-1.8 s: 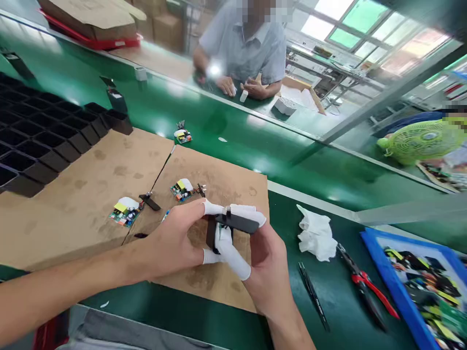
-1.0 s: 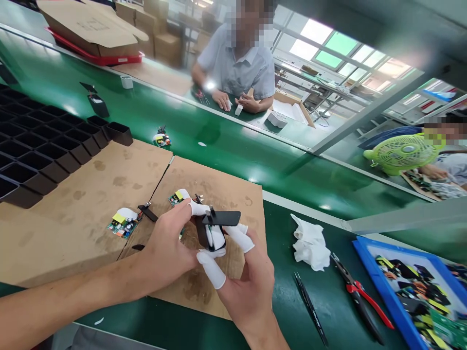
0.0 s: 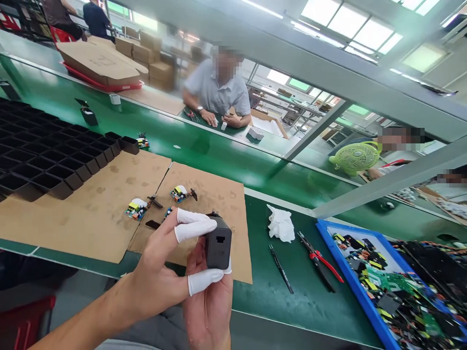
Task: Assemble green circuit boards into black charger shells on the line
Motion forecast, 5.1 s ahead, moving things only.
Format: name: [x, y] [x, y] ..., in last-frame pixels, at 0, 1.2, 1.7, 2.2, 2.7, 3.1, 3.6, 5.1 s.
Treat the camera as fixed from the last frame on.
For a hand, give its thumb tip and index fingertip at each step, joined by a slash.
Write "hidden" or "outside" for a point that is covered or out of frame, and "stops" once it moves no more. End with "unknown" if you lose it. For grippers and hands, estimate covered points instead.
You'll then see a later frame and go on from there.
black charger shell with board and plug cap: [218, 243] [202, 326] [195, 267] [189, 252] [195, 255] [204, 250] [208, 251] [241, 258]
left hand: [216, 264]/[215, 226] [190, 329]/[203, 295] [187, 282]/[195, 246] [184, 274]/[188, 236] [189, 273]/[194, 237] [193, 265]/[201, 236] [198, 265]/[202, 239] [198, 269]/[201, 247]
right hand: [224, 246]/[204, 227] [215, 308]/[219, 307] [194, 290]/[216, 233] [177, 279]/[210, 209] [195, 273]/[220, 266] [201, 267]/[207, 248] [209, 264]/[209, 250] [249, 261]/[241, 248]

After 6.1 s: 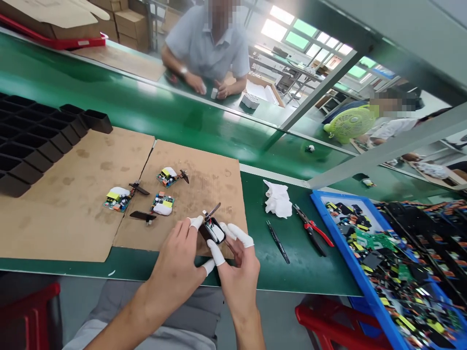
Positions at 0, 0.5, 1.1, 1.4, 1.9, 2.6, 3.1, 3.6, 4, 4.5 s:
black charger shell with board and plug cap: [212, 231] [211, 232] [214, 234] [213, 233] [212, 233] [217, 237] [212, 236] [219, 238] [247, 240] [220, 236]
left hand: [194, 255]/[202, 234] [196, 247]/[203, 244] [200, 247]/[210, 237] [197, 251]/[209, 241] [197, 249]/[207, 241] [197, 255]/[211, 241] [200, 252]/[211, 241] [212, 252]/[205, 222] [200, 254]/[196, 229] [201, 253]/[199, 231]
right hand: [213, 242]/[222, 225] [217, 247]/[216, 231] [221, 234]/[220, 222] [221, 246]/[211, 232] [218, 248]/[208, 245] [227, 259]/[217, 240] [227, 259]/[219, 241] [230, 242]/[234, 230] [250, 243]/[240, 232] [225, 248]/[221, 238]

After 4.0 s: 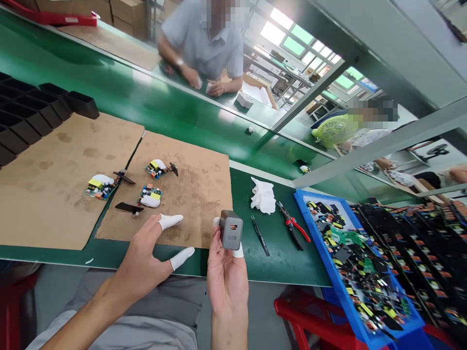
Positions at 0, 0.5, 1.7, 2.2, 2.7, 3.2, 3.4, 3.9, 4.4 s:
black charger shell with board and plug cap: [231, 230] [205, 225] [205, 224] [204, 222] [205, 221] [205, 224] [204, 223] [206, 222] [222, 233]
left hand: [185, 242]/[181, 218] [185, 241]/[184, 220] [183, 243]/[188, 229] [182, 243]/[187, 231] [181, 243]/[187, 231] [181, 244]/[188, 230] [181, 245]/[188, 229] [183, 244]/[188, 229] [202, 255]/[195, 216]
right hand: [234, 233]/[225, 223] [210, 237]/[205, 227] [209, 236]/[206, 220] [206, 233]/[203, 220] [206, 233]/[202, 222] [206, 235]/[201, 225] [207, 235]/[206, 219] [211, 235]/[203, 223] [227, 234]/[219, 227]

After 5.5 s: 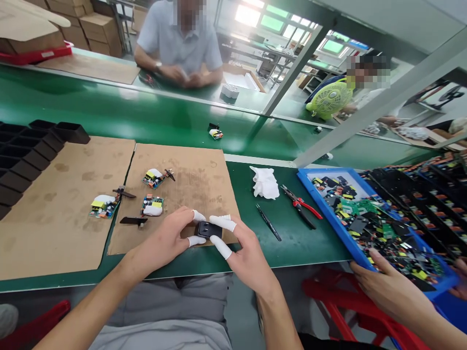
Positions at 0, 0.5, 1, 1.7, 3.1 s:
left hand: [190, 235]/[199, 233] [186, 238]/[192, 239] [202, 240]/[206, 226] [202, 227]/[207, 224] [205, 231]/[203, 223]
right hand: [213, 235]/[205, 217] [203, 237]/[197, 226] [199, 233]/[198, 221] [214, 240]/[205, 233] [210, 234]/[209, 223]

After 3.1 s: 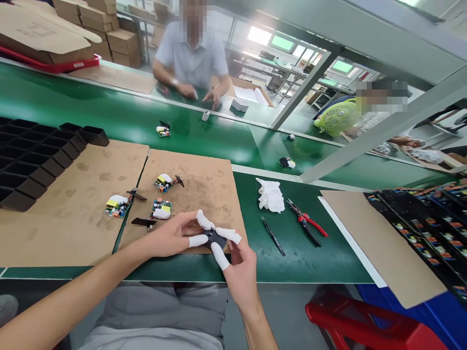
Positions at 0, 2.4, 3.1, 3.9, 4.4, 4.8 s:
black charger shell with board and plug cap: [215, 239] [236, 232] [230, 230] [219, 225] stops
green circuit board with black plug cap: [289, 163] [252, 151] [207, 189] stops
left hand: [211, 239]/[209, 231] [252, 157]/[251, 149] [212, 234]/[216, 215] [202, 238]/[199, 219] [203, 241]/[200, 225] [203, 240]/[200, 224]
right hand: [214, 242]/[214, 231] [236, 248]/[237, 233] [235, 243]/[231, 227] [226, 237]/[219, 226] [223, 227]/[223, 222] [223, 234]/[219, 223]

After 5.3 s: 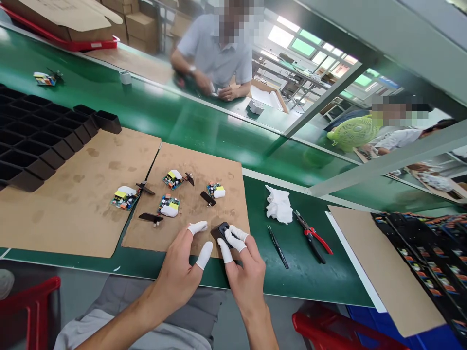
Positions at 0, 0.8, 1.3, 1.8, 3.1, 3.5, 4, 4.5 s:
black charger shell with board and plug cap: [221, 232] [222, 229] [225, 227] [257, 240] [227, 228] [224, 226] [224, 225] [251, 232]
left hand: [206, 242]/[205, 226] [208, 242]/[206, 227] [208, 242]/[209, 230] [207, 249]/[206, 234] [211, 247]/[212, 236] [211, 247]/[213, 236] [210, 245]/[212, 237] [209, 249]/[210, 239]
right hand: [225, 243]/[220, 233] [228, 240]/[225, 229] [228, 235]/[228, 229] [261, 241]/[250, 229] [231, 237]/[230, 224] [228, 236]/[224, 223] [225, 236]/[222, 227] [256, 234]/[247, 224]

